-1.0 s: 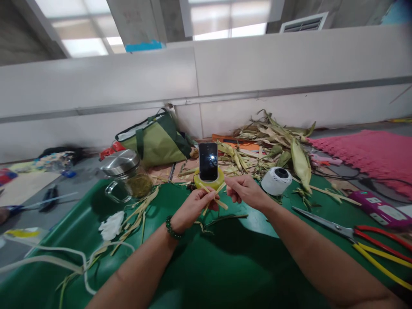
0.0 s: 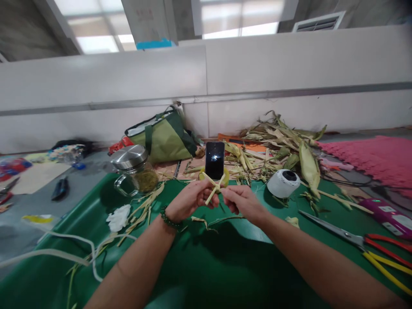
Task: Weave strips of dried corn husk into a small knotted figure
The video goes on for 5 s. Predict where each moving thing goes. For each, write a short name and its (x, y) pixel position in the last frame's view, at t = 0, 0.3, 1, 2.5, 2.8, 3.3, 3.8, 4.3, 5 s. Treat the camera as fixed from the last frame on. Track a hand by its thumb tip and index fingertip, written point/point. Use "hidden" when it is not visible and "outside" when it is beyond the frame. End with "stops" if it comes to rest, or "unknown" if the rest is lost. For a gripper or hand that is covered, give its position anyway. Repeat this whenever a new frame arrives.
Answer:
woven corn husk strips: (217, 187) (217, 185) (222, 192) (225, 197) (222, 194) (220, 187) (223, 191) (220, 185) (224, 191)
left hand: (217, 183)/(219, 194) (220, 190)/(218, 189) (222, 195)/(223, 205) (225, 197)/(222, 205) (222, 192)/(223, 203) (217, 191)/(219, 190) (223, 196)/(225, 195) (217, 189)/(219, 189) (225, 194)/(223, 197)
right hand: (220, 189)/(227, 205) (220, 186)/(226, 199) (223, 197)/(221, 193) (227, 196)/(222, 197) (225, 196)/(220, 196) (233, 187)/(227, 182) (223, 196)/(223, 191) (227, 193)/(225, 185) (223, 197)/(226, 197)

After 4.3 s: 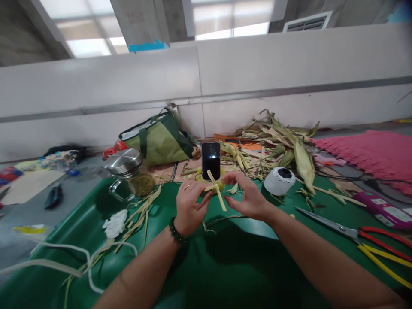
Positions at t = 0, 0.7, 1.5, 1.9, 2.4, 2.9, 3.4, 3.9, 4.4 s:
left hand: (213, 190)/(216, 190) (222, 195)/(220, 198) (215, 194)/(215, 188) (220, 194)/(220, 196) (211, 188)/(218, 194) (223, 194)/(221, 202) (217, 188)/(212, 201) (221, 190)/(215, 196) (227, 199)/(221, 202)
right hand: (223, 194)/(221, 186) (219, 198)/(223, 198) (224, 190)/(222, 193) (222, 196)/(224, 201) (222, 193)/(227, 197) (219, 187)/(222, 190) (215, 198)/(228, 209) (214, 198)/(224, 209) (215, 187)/(225, 196)

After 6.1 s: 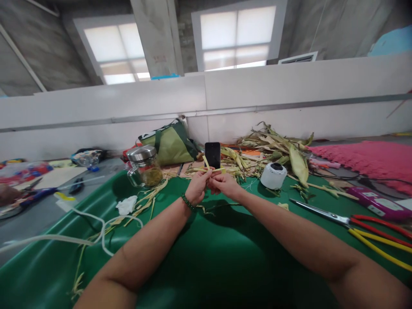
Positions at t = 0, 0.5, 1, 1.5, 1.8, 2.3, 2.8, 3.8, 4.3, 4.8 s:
woven corn husk strips: (210, 170) (208, 171) (209, 171) (216, 177) (218, 178) (220, 164) (214, 170) (212, 174) (214, 165) (210, 169)
left hand: (216, 167)/(215, 169) (214, 167)/(213, 169) (214, 169)/(213, 171) (220, 178)/(220, 182) (223, 179)/(223, 182) (202, 157)/(214, 164) (219, 172)/(218, 171) (217, 173)/(211, 179) (218, 168)/(219, 172) (213, 167)/(217, 165)
right hand: (204, 180)/(210, 189) (205, 182)/(210, 191) (205, 182)/(209, 192) (217, 169)/(221, 172) (217, 171)/(219, 171) (226, 158)/(228, 159) (216, 169)/(220, 170) (211, 181)/(216, 190) (211, 172)/(211, 181) (219, 167)/(225, 171)

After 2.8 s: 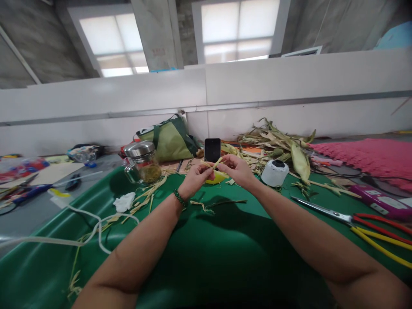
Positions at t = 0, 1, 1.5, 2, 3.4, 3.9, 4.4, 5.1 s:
left hand: (220, 169)/(218, 168) (217, 169)/(211, 176) (218, 164)/(219, 169) (213, 163)/(217, 162) (216, 168)/(216, 160) (217, 168)/(218, 162) (218, 167)/(217, 161) (217, 170)/(217, 163)
right hand: (216, 166)/(220, 167) (210, 178)/(216, 187) (211, 169)/(210, 178) (220, 164)/(225, 168) (218, 167)/(216, 168) (218, 166)/(214, 169) (218, 169)/(222, 164) (213, 174)/(212, 177)

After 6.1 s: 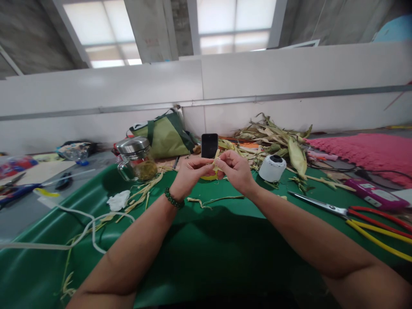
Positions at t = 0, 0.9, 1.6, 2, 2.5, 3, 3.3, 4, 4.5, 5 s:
right hand: (213, 161)/(219, 163) (211, 168)/(220, 168) (215, 165)/(207, 163) (213, 164)/(210, 165) (213, 162)/(214, 161) (215, 163)/(217, 163) (213, 163)/(218, 164) (215, 165)/(213, 163) stops

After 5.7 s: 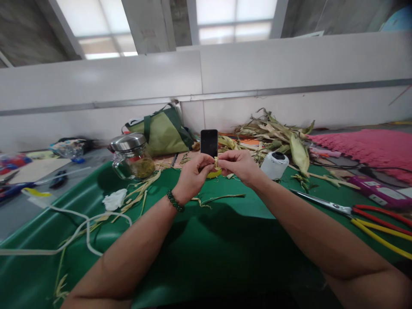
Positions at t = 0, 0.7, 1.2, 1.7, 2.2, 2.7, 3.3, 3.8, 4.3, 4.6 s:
right hand: (214, 163)/(215, 162) (214, 162)/(215, 161) (215, 164)/(216, 163) (215, 165)/(216, 163) (215, 166)/(218, 164) (213, 167)/(216, 167) (217, 164)/(219, 163) (215, 165)/(218, 166) (212, 162)/(219, 159) (216, 167)/(218, 152)

